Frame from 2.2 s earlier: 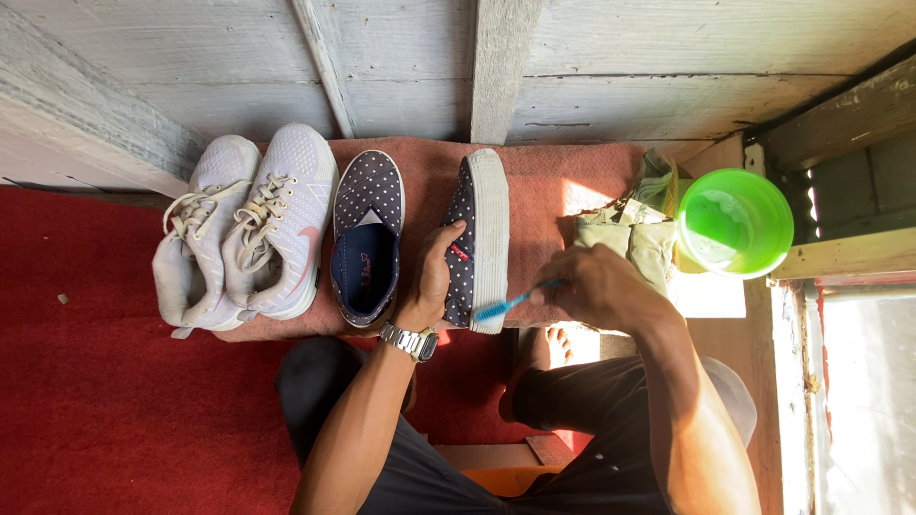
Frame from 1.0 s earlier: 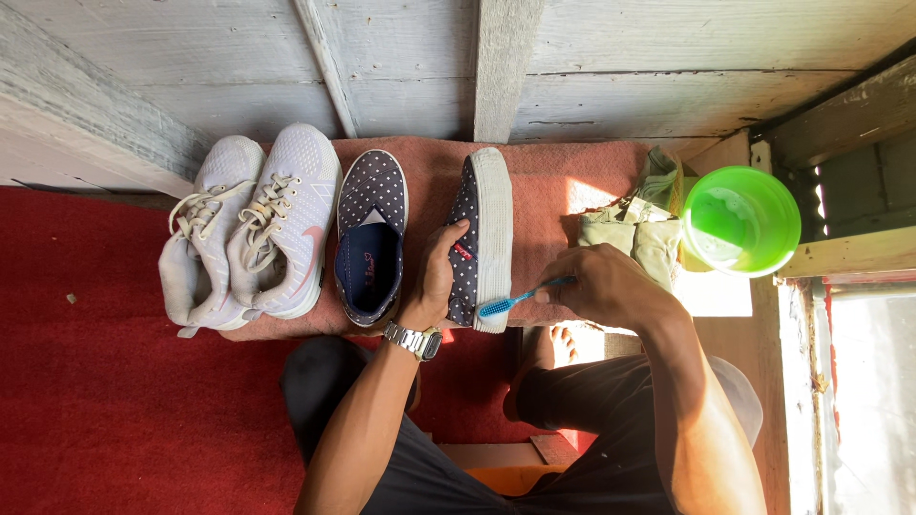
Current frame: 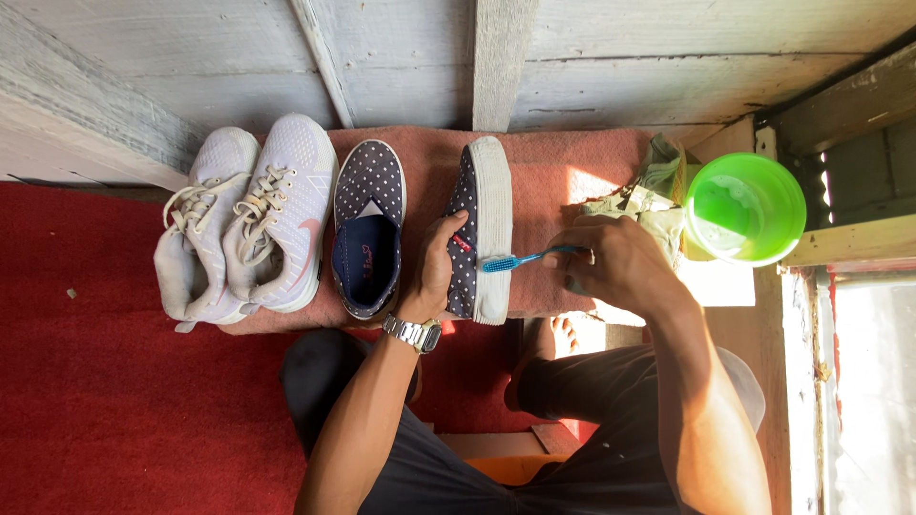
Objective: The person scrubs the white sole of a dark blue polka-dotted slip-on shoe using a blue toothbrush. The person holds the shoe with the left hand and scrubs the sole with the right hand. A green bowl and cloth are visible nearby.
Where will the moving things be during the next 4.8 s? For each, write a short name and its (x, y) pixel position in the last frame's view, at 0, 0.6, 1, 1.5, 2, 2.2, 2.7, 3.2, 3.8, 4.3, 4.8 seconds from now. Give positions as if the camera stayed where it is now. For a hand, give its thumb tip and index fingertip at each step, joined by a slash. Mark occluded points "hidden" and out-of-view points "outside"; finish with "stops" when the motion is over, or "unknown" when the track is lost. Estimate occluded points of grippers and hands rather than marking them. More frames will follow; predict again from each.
dark blue polka-dot slip-on shoe: (481, 230) (481, 230) (481, 231) (480, 242) (475, 246) (476, 246) (477, 249) (482, 257) (479, 252) (487, 257) (486, 255)
blue toothbrush: (530, 257) (530, 276) (532, 237) (536, 219) (529, 219) (536, 189) (535, 188) (557, 155) (541, 186) (557, 166) (552, 170)
left hand: (469, 214)/(478, 212) (470, 212)/(480, 214) (469, 214)/(479, 213) (474, 229)/(483, 228) (467, 229)/(472, 236) (469, 228)/(474, 237) (469, 235)/(474, 240) (479, 247)/(485, 248) (473, 248)/(475, 245) (474, 256)/(478, 253) (471, 256)/(475, 258)
right hand: (554, 270)/(546, 256) (556, 275)/(545, 270) (563, 248)/(548, 237) (564, 232)/(551, 218) (552, 217)/(545, 209) (554, 199)/(550, 195) (552, 197)/(549, 194) (574, 164)/(573, 166) (557, 186)/(555, 185) (575, 169)/(573, 174) (569, 179)/(566, 179)

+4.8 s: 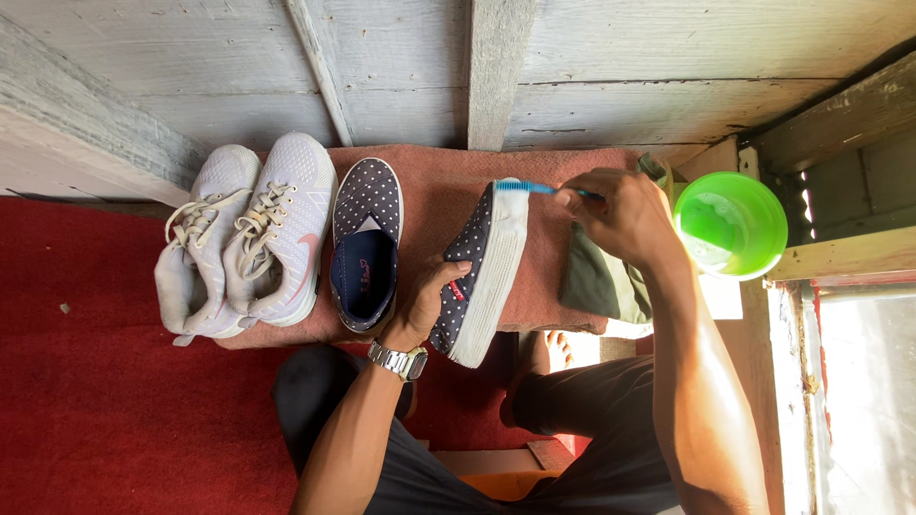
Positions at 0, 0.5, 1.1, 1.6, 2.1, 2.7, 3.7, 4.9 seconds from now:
dark blue polka-dot slip-on shoe: (482, 270) (480, 269) (477, 266) (472, 262) (471, 259) stops
blue toothbrush: (545, 189) (542, 200) (538, 191) (527, 208) (522, 219) (523, 215) (521, 244) (525, 268)
left hand: (467, 271)/(472, 274) (461, 266)/(467, 267) (473, 264)/(479, 259) (465, 256)/(468, 260) (461, 246)/(460, 256) (466, 242)/(467, 252) (464, 241)/(467, 250) (468, 240)/(475, 247)
right hand: (562, 197)/(559, 198) (557, 199)/(553, 198) (552, 202)/(553, 202) (545, 216)/(543, 210) (542, 218)/(539, 215) (543, 218)/(543, 215) (541, 241)/(539, 236) (548, 259)/(537, 248)

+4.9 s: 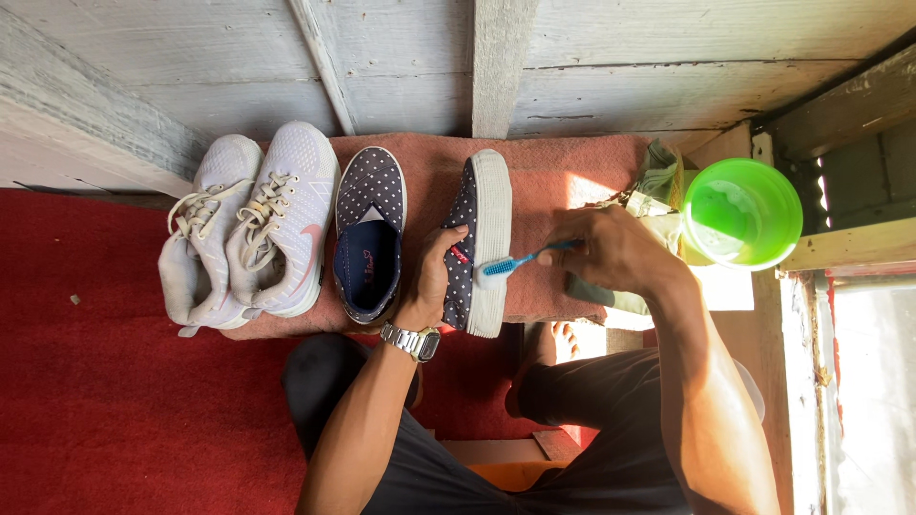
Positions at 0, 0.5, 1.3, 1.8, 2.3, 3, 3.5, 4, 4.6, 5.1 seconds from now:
dark blue polka-dot slip-on shoe: (478, 243) (477, 241) (475, 241) (475, 245) (480, 255) (485, 256) (492, 261) (487, 260) stops
blue toothbrush: (530, 257) (526, 267) (533, 213) (527, 222) (537, 216) (553, 181) (557, 170) (552, 174) (551, 171) (548, 180)
left hand: (472, 229)/(479, 236) (465, 226)/(470, 238) (466, 229)/(469, 236) (466, 234)/(469, 242) (477, 246)/(482, 248) (478, 255)/(482, 250) (482, 261)/(487, 263) (476, 257)/(482, 259) stops
right hand: (553, 248)/(543, 236) (551, 264)/(536, 254) (551, 232)/(544, 220) (549, 221)/(546, 219) (557, 215)/(553, 212) (571, 188)/(570, 191) (577, 175)/(577, 183) (569, 181)/(571, 184) stops

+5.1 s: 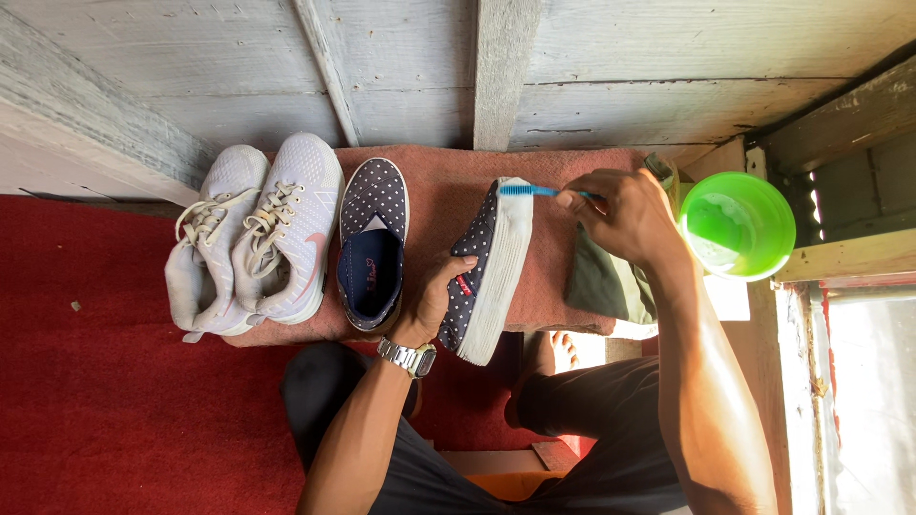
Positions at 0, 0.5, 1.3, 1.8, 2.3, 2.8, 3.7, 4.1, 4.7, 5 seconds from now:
blue toothbrush: (550, 192) (553, 183) (547, 196) (544, 198) (541, 203) (540, 198) (541, 209) (536, 218) (537, 220) (537, 227)
left hand: (479, 266)/(483, 267) (484, 269)/(486, 266) (474, 268)/(477, 265) (483, 262)/(487, 264) (475, 258)/(475, 262) (476, 254)/(479, 255) (478, 248)/(478, 262) (479, 245)/(476, 259) (478, 249)/(479, 252) (467, 247)/(470, 249)
right hand: (566, 190)/(568, 195) (567, 190)/(569, 191) (567, 197)/(565, 196) (560, 200)/(561, 202) (558, 205)/(559, 206) (553, 207)/(554, 209) (556, 214)/(558, 212) (553, 217)/(554, 215) (557, 217)/(559, 218) (557, 224)/(555, 219)

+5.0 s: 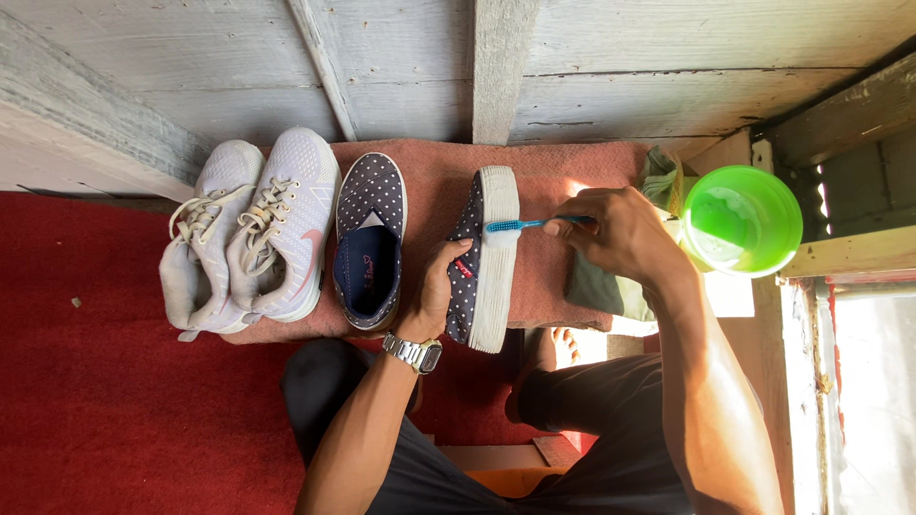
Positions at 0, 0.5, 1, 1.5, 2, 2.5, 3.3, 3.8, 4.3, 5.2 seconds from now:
blue toothbrush: (537, 223) (537, 206) (543, 201) (536, 220) (533, 238) (539, 206) (533, 245) (535, 249) (542, 233) (542, 244)
left hand: (466, 244)/(468, 245) (479, 245)/(485, 242) (470, 242)/(470, 245) (470, 240)/(471, 248) (469, 240)/(469, 245) (470, 235)/(472, 242) (468, 225)/(465, 241) (477, 228)/(477, 242) (471, 229)/(475, 240) (468, 230)/(470, 245)
right hand: (557, 219)/(555, 215) (557, 209)/(557, 209) (562, 212)/(560, 209) (558, 224)/(553, 221) (551, 232)/(549, 227) (558, 222)/(553, 215) (561, 248)/(547, 237) (563, 251)/(549, 238) (571, 250)/(555, 237) (570, 258)/(557, 244)

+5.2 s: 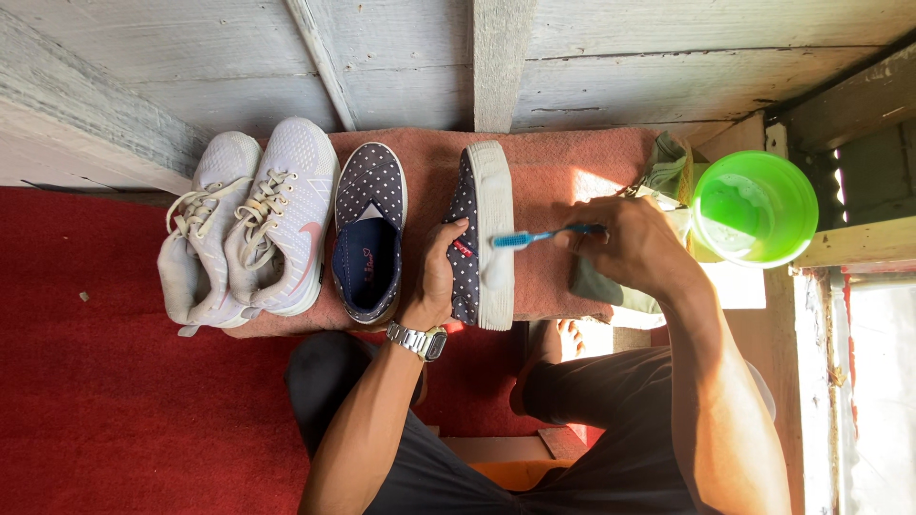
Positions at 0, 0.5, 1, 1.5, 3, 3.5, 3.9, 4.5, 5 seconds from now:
blue toothbrush: (544, 235) (535, 260) (534, 248) (532, 274) (552, 249) (539, 274) (538, 272) (544, 278) (532, 298)
left hand: (468, 221)/(470, 236) (465, 211)/(459, 229) (465, 212)/(461, 230) (464, 211)/(460, 227) (460, 242)/(472, 242) (471, 244)/(484, 254) (460, 239)/(475, 259) (444, 236)/(465, 254) (452, 237)/(468, 257)
right hand: (572, 249)/(558, 234) (551, 260)/(544, 248) (565, 259)/(553, 249) (561, 268)/(546, 257) (570, 261)/(566, 250) (551, 272)/(557, 274) (543, 275)/(553, 277) (550, 279)/(556, 278) (538, 289)/(546, 287)

